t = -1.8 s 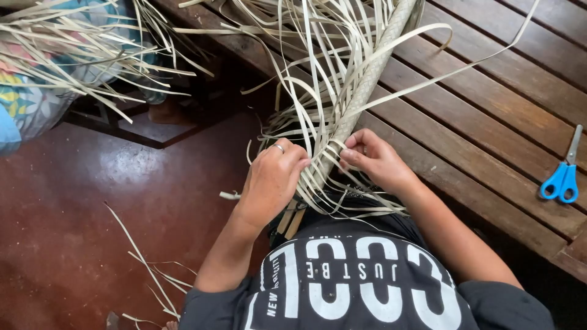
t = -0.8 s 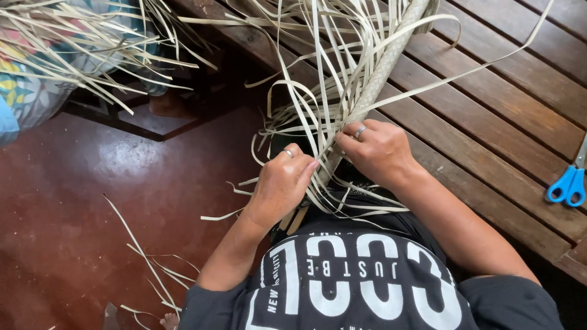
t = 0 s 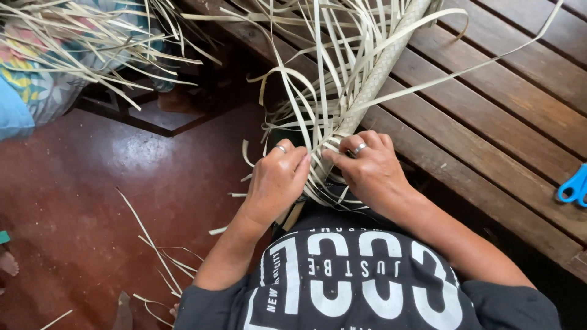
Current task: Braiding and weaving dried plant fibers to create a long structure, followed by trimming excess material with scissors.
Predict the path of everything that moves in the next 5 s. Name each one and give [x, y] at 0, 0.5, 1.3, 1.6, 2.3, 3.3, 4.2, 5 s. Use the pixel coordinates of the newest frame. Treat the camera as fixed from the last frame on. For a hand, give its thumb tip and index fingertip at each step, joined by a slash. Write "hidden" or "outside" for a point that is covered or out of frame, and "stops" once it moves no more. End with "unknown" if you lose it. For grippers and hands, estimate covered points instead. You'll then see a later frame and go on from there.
left hand: [308, 157]/[306, 156] [319, 146]/[312, 148] [328, 147]/[323, 148] [313, 137]/[314, 148] [319, 137]/[320, 138] [311, 140]/[315, 142] [311, 135]/[317, 143] [322, 139]/[320, 140]
right hand: [342, 161]/[329, 155] [355, 144]/[344, 141] [342, 169]/[351, 145] [443, 182]/[445, 175] [343, 152]/[345, 148] [326, 134]/[331, 125] [335, 164]/[343, 166] [377, 155]/[386, 148]

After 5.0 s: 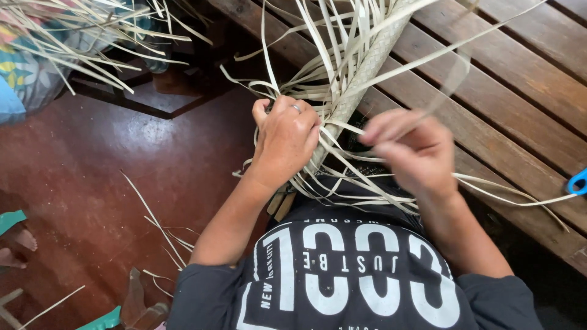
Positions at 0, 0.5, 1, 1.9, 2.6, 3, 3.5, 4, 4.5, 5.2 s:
left hand: [316, 127]/[314, 129] [315, 123]/[313, 126] [320, 128]/[317, 132] [323, 130]/[320, 129] [320, 121]/[318, 124] [317, 119]/[316, 132] [323, 119]/[322, 117] [329, 120]/[323, 122] [323, 114]/[319, 130] [239, 44]/[232, 35]
right hand: [371, 148]/[381, 142] [332, 150]/[334, 151] [350, 109]/[346, 115] [339, 108]/[342, 101] [345, 135]/[343, 141] [398, 89]/[393, 70] [335, 118]/[338, 108] [379, 148]/[374, 128] [359, 140]/[365, 113] [414, 192]/[416, 189]

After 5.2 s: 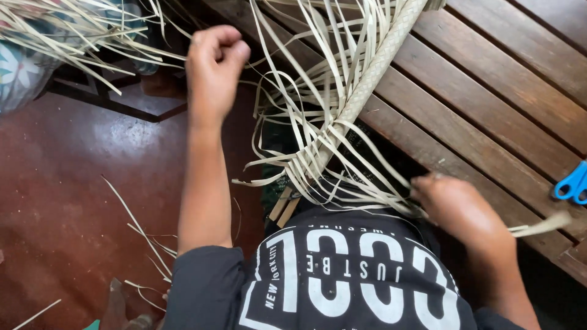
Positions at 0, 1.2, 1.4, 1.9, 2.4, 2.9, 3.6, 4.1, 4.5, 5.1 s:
left hand: [245, 48]/[237, 38] [316, 128]/[313, 124] [321, 127]/[320, 113] [292, 114]/[292, 97] [269, 104]/[265, 86] [328, 123]/[335, 115] [353, 101]/[347, 101] [294, 85]/[284, 98] [317, 123]/[315, 122] [304, 137]/[300, 138]
right hand: [412, 195]/[414, 193] [338, 115]/[345, 107] [356, 114]/[347, 116] [348, 100]/[335, 108] [334, 88]/[328, 89] [392, 64]/[388, 70] [398, 60]/[396, 65] [422, 84]/[421, 93] [361, 115]/[363, 109] [323, 139]/[324, 134]

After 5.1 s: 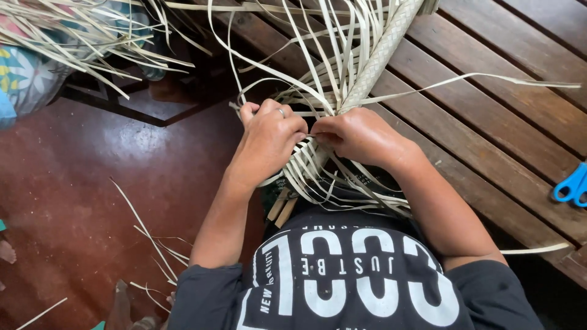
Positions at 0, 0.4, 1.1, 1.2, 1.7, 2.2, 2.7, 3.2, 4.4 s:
left hand: [302, 137]/[298, 137] [296, 140]/[291, 146] [335, 121]/[320, 123] [336, 118]/[321, 119] [335, 116]/[323, 121] [334, 114]/[316, 104] [308, 106]/[282, 102] [339, 131]/[338, 136] [247, 101]/[260, 99]
right hand: [321, 138]/[322, 134] [324, 136]/[323, 133] [331, 105]/[337, 105] [344, 103]/[351, 100] [338, 96]/[351, 102] [336, 85]/[337, 78] [261, 214]/[241, 205] [214, 263]/[209, 252] [329, 128]/[331, 128]

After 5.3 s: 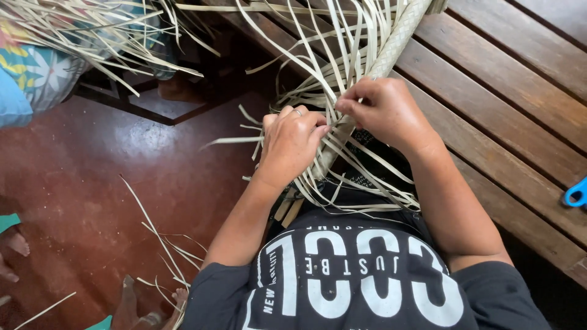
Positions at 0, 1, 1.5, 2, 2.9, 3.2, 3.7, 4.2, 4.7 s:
left hand: [329, 131]/[325, 126] [324, 130]/[327, 135] [329, 129]/[330, 129] [329, 124]/[325, 130] [332, 124]/[326, 126] [333, 122]/[327, 123] [335, 113]/[333, 120] [331, 118]/[331, 121] [338, 113]/[331, 121]
right hand: [336, 109]/[341, 112] [397, 133]/[394, 131] [345, 122]/[342, 125] [354, 108]/[351, 108] [367, 146]/[383, 140] [351, 126]/[352, 132] [383, 80]/[384, 56] [350, 91]/[357, 90] [447, 116]/[586, 36]

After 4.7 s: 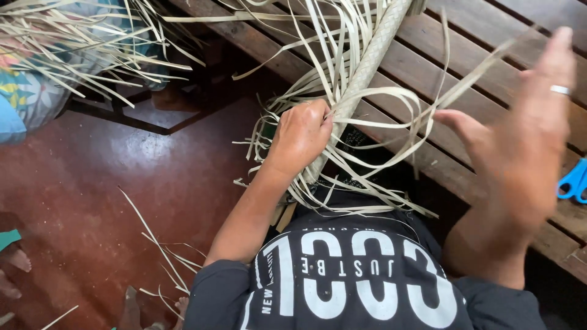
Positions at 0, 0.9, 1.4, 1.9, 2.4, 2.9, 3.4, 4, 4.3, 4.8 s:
left hand: [327, 116]/[321, 125] [291, 100]/[276, 103] [309, 138]/[303, 137] [311, 135]/[303, 138] [304, 144]/[296, 140] [316, 126]/[312, 124] [318, 125]/[303, 126] [302, 108]/[282, 112] [296, 94]/[282, 84] [340, 117]/[320, 117]
right hand: [432, 116]/[559, 33] [377, 147]/[380, 141] [322, 134]/[312, 118] [318, 133]/[319, 132] [318, 133]/[317, 130] [341, 98]/[340, 102] [333, 103]/[336, 109] [337, 103]/[324, 111] [309, 113]/[311, 109] [354, 73]/[363, 75]

